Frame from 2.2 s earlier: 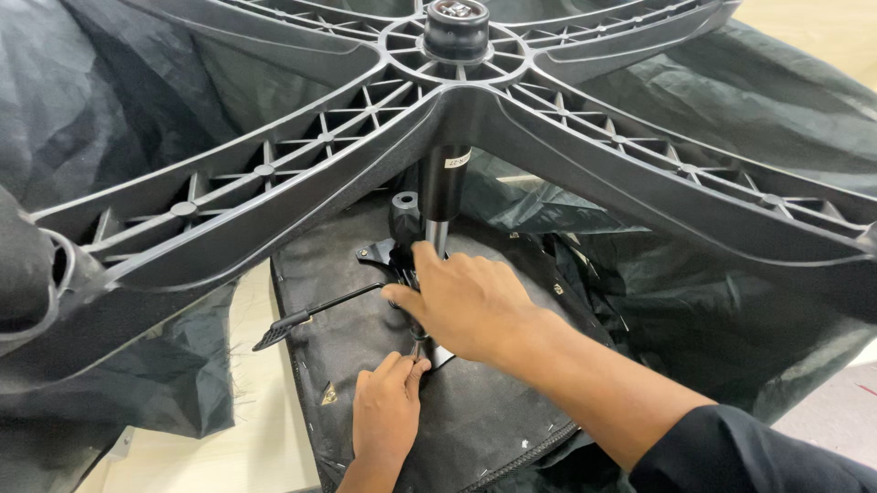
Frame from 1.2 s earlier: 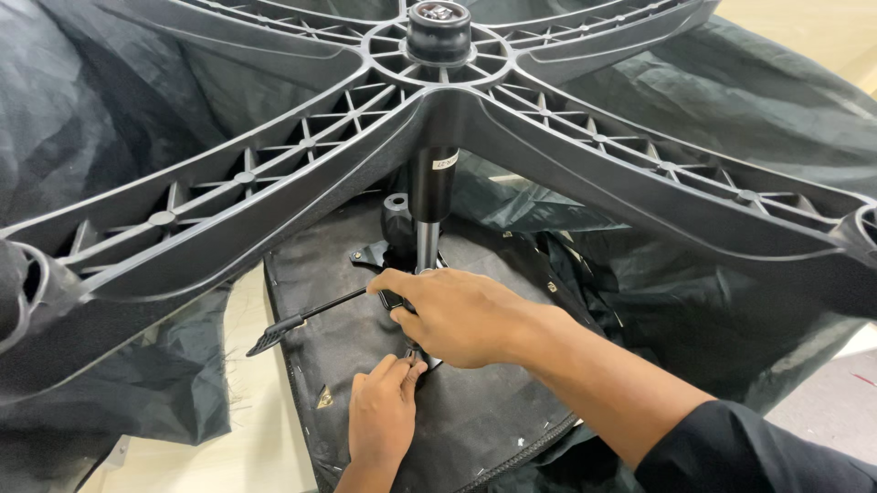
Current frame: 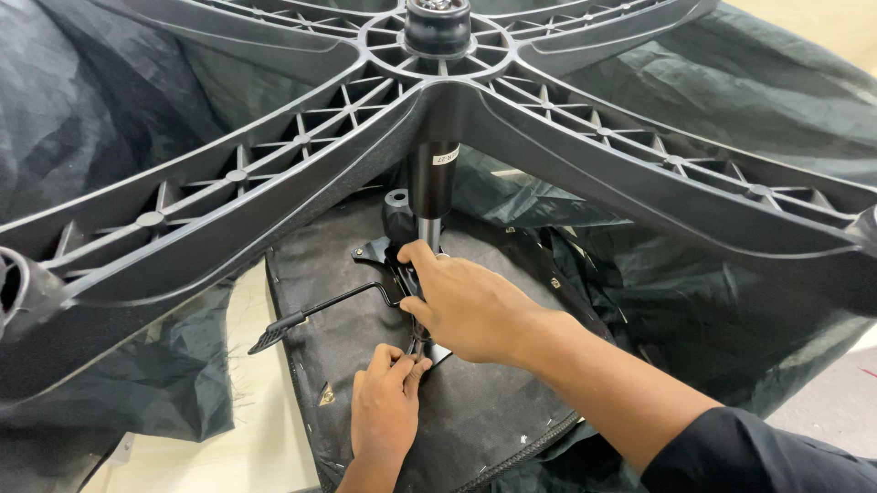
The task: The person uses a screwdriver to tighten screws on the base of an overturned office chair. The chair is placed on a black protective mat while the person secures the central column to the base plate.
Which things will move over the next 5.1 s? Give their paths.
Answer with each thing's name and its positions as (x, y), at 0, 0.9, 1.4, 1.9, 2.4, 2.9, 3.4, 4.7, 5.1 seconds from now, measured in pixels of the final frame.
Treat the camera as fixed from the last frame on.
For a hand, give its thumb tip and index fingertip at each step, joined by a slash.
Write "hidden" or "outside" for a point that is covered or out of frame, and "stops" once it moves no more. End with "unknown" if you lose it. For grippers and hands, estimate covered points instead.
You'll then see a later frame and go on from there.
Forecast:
red and black screwdriver: (418, 331) (415, 343) (424, 333) (422, 342) (422, 315) (419, 349) hidden (431, 315) (423, 337)
right hand: (408, 304)/(414, 261) (403, 313)/(397, 292) (413, 310)/(422, 292) (411, 317)/(444, 312) (419, 327)/(415, 275) (403, 315)/(431, 306) (403, 333)/(392, 308) (416, 317)/(420, 270) (399, 346)/(387, 309)

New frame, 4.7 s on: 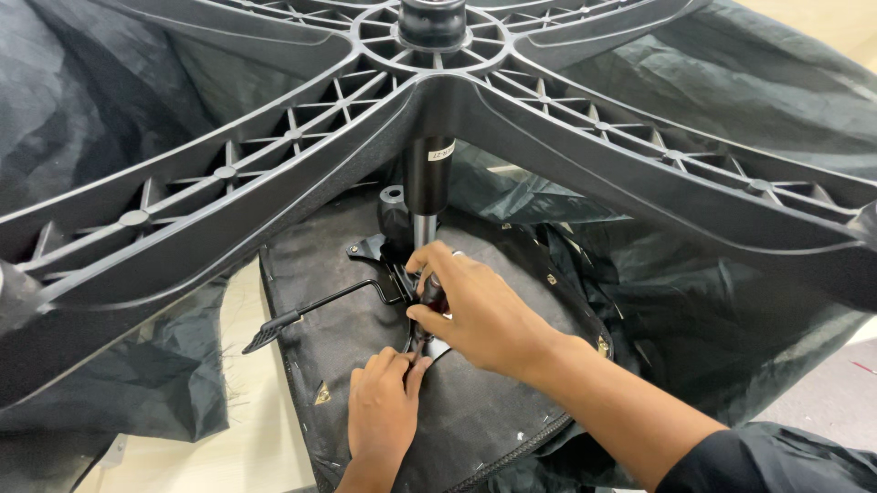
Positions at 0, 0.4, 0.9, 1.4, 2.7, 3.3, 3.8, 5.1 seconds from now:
red and black screwdriver: (426, 312) (417, 335) (420, 314) (422, 312) (438, 310) (431, 312) (454, 315) (442, 318)
small metal screw: hidden hidden hidden hidden (409, 367) (399, 355) (386, 383) (377, 364)
left hand: (427, 358)/(416, 361) (414, 371)/(406, 364) (428, 361)/(417, 363) (426, 363)/(414, 366) (422, 368)/(410, 366) (414, 358)/(399, 356) (365, 358)/(373, 344) (384, 370)/(371, 349)
right hand: (410, 314)/(415, 267) (394, 344)/(382, 307) (411, 316)/(411, 277) (416, 320)/(410, 277) (440, 293)/(440, 266) (433, 302)/(429, 271) (462, 308)/(465, 282) (451, 323)/(452, 300)

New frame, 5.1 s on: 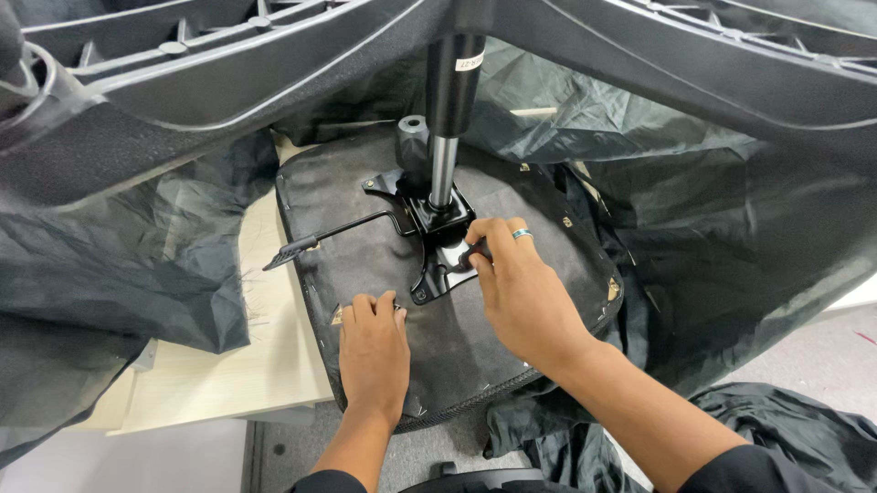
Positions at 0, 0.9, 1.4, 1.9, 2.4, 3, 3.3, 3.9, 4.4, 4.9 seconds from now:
red and black screwdriver: (467, 256) (527, 258) (532, 303) (535, 333) (528, 353) (527, 387) (510, 381) (525, 381) (560, 345) (592, 312)
left hand: (404, 314)/(392, 293) (390, 333)/(388, 296) (363, 297)/(372, 309) (333, 304)/(353, 304) (346, 317)/(325, 365) (366, 311)/(352, 372) (362, 301)/(343, 341) (363, 311)/(355, 351) (408, 316)/(410, 360) (459, 319)/(472, 378)
right hand: (476, 262)/(478, 239) (547, 234)/(554, 241) (576, 269)/(557, 295) (577, 291)/(558, 313) (538, 315)/(549, 332) (540, 326)/(530, 340) (533, 316)/(518, 331) (510, 313)/(512, 331) (543, 283)/(543, 300) (563, 257)/(589, 245)

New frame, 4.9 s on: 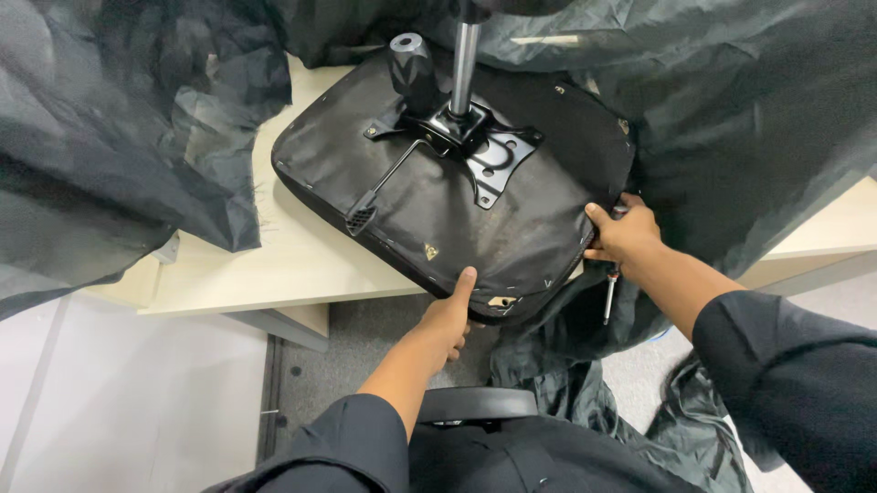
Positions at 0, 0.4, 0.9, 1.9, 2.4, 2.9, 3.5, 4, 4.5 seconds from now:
red and black screwdriver: (614, 268) (621, 266) (626, 299) (613, 277) (615, 275) (618, 277) (622, 277) (619, 277) (622, 268)
left hand: (470, 269)/(480, 329) (476, 294)/(461, 333) (325, 259)/(322, 277) (322, 176)/(292, 175) (367, 147)/(366, 183) (383, 142)/(401, 198) (422, 180)/(411, 216) (417, 177)/(410, 212) (405, 190)/(399, 235)
right hand: (588, 208)/(617, 196) (588, 209)/(619, 191) (569, 236)/(615, 246) (499, 304)/(561, 233) (503, 307)/(559, 234) (506, 306)/(563, 235) (507, 311)/(565, 237) (510, 323)/(563, 234) (522, 329)/(562, 230)

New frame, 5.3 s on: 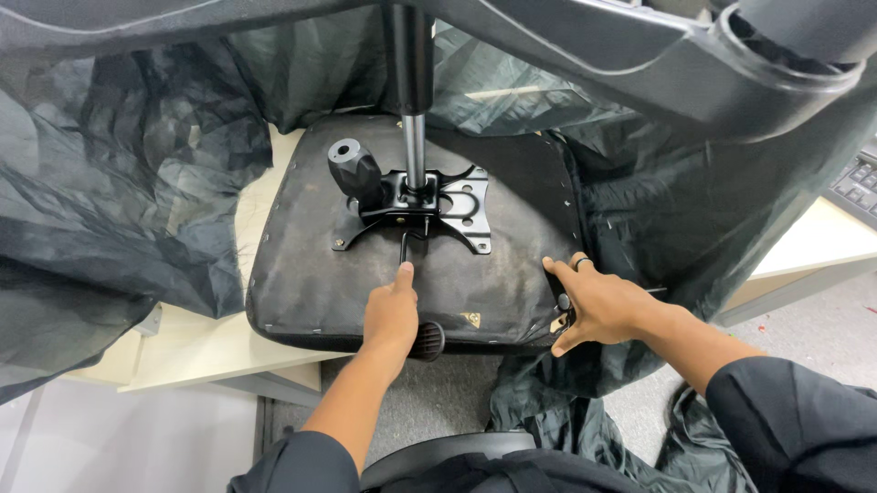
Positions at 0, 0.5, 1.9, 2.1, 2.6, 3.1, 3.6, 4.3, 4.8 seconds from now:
black office chair: (417, 192) (417, 198) (417, 184) (414, 141) (408, 149) stops
red and black screwdriver: (573, 301) (583, 282) (476, 207) (441, 180) (407, 214) (388, 228) (369, 210) (357, 228) (348, 232)
left hand: (405, 267)/(415, 310) (426, 275)/(446, 308) (381, 286)/(334, 274) (379, 288)/(336, 282) (368, 297)/(338, 291) stops
right hand: (559, 356)/(549, 257) (586, 336)/(555, 243) (445, 203)/(438, 197) (413, 183)/(401, 188) (372, 222)/(369, 226) (365, 237)/(375, 193) (352, 201)/(371, 193) (339, 225)/(359, 209) (326, 232)/(347, 210)

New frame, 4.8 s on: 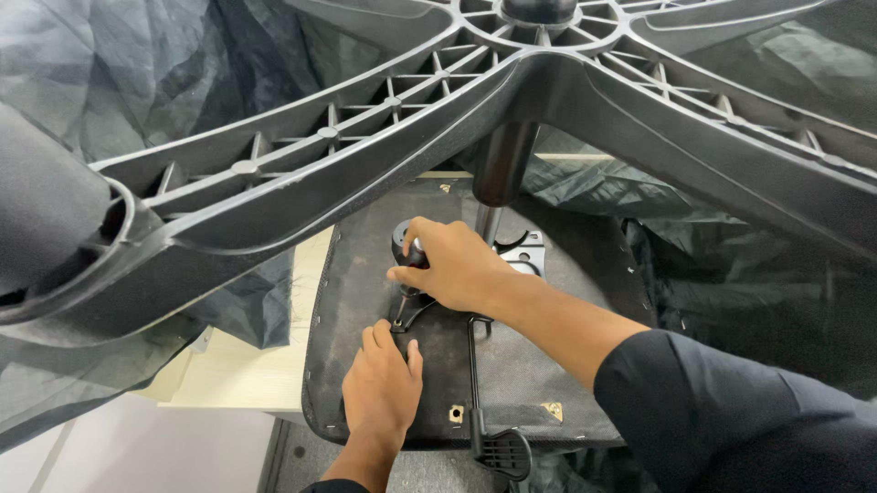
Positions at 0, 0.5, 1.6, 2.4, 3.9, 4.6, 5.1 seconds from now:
red and black screwdriver: (411, 278) (375, 281) (390, 298) (389, 301) (391, 304) (392, 300) (378, 281)
left hand: (416, 343)/(385, 328) (412, 344)/(381, 329) (411, 346)/(382, 329) (409, 347)/(381, 332) (402, 343)/(378, 327) stops
right hand: (392, 277)/(411, 255) (355, 290)/(376, 256) (373, 289)/(388, 269) (366, 283)/(390, 265) (388, 291)/(400, 279) (378, 275)/(398, 254) (368, 284)/(368, 261)

